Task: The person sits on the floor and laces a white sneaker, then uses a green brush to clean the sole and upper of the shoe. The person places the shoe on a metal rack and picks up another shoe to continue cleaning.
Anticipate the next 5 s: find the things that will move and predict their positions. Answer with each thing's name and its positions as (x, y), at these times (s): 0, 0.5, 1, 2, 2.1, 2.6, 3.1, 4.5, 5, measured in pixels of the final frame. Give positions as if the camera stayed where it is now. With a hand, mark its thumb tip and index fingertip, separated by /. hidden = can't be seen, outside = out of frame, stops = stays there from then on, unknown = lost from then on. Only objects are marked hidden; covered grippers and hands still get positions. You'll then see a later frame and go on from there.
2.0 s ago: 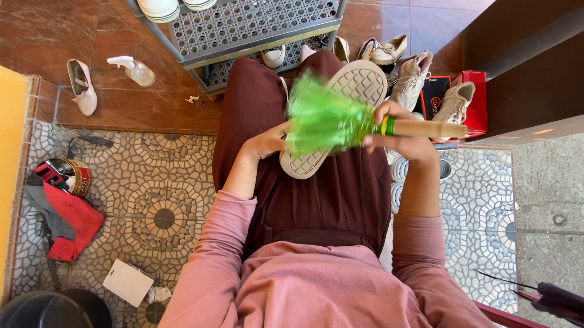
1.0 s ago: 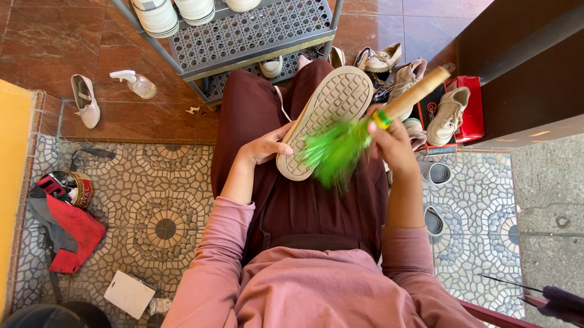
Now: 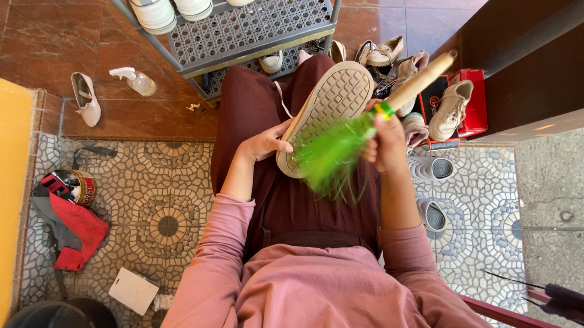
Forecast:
green brush with wooden handle: (372, 120) (368, 128) (369, 134) (390, 124) (364, 132) (375, 135) (376, 133) (409, 113) (418, 110)
right hand: (383, 115)/(380, 104) (376, 128)/(377, 112) (374, 133)/(374, 116) (389, 128)/(391, 112) (370, 130)/(368, 116) (380, 131)/(379, 117) (380, 131)/(380, 117) (394, 116)/(402, 111) (409, 114)/(422, 104)

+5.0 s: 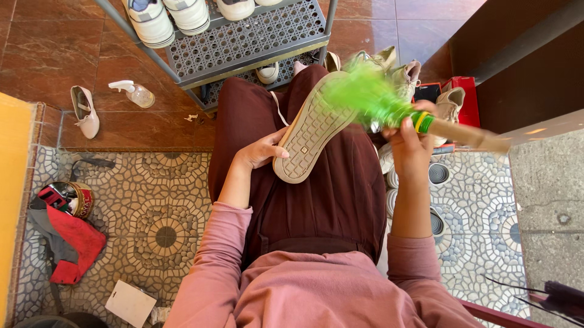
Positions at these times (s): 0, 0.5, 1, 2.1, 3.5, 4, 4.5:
green brush with wooden handle: (409, 117) (402, 122) (370, 127) (386, 114) (366, 124) (367, 119) (391, 108)
right hand: (400, 120)/(412, 110) (400, 123)/(408, 109) (367, 133)/(375, 118) (369, 128)/(383, 117) (361, 139)/(372, 123) (360, 129)/(369, 113) (373, 118)/(383, 105)

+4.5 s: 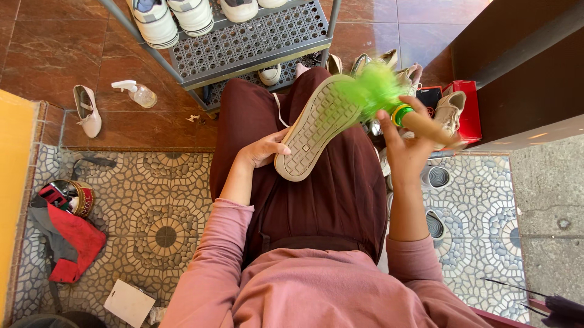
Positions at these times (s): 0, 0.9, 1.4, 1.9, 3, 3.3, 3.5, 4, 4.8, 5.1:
green brush with wooden handle: (394, 109) (371, 119) (377, 115) (404, 104) (371, 137) (406, 113) (366, 133) (361, 131) (374, 135) (389, 120)
right hand: (376, 119)/(386, 106) (358, 121)/(369, 107) (360, 123)/(377, 114) (379, 114)/(396, 114) (375, 130)/(377, 119) (388, 117)/(403, 108) (372, 128)/(373, 116) (364, 130)/(364, 118) (372, 132)/(378, 117) (371, 126)/(386, 114)

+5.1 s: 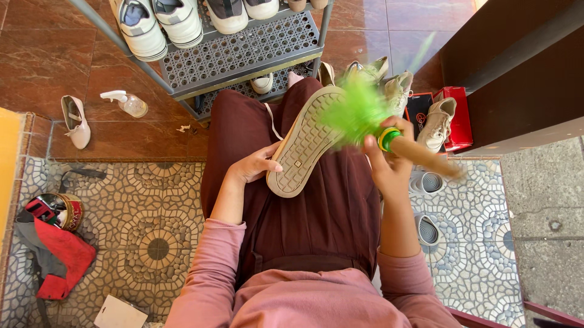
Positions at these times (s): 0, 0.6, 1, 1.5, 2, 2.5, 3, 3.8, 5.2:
white sneaker with tan sole: (308, 139) (311, 139) (312, 140) (303, 118) (305, 129) (313, 139) (311, 123) (303, 123) (285, 126)
green brush with wooden handle: (381, 133) (357, 150) (359, 138) (364, 133) (387, 112) (392, 116) (414, 120) (389, 114) (399, 129)
left hand: (279, 168)/(294, 142) (280, 167)/(294, 142) (285, 170)/(296, 140) (292, 142)/(293, 140) (294, 170)/(295, 152) (310, 190)/(306, 167) (307, 169)/(297, 150) (299, 153)/(294, 149) (268, 128)/(277, 121)
right hand: (363, 139)/(378, 127) (355, 155)/(359, 138) (359, 143)/(368, 129) (365, 139)/(373, 126) (374, 120)/(387, 112) (373, 123)/(386, 117) (392, 124)/(408, 118) (376, 124)/(392, 113) (380, 149)/(390, 138)

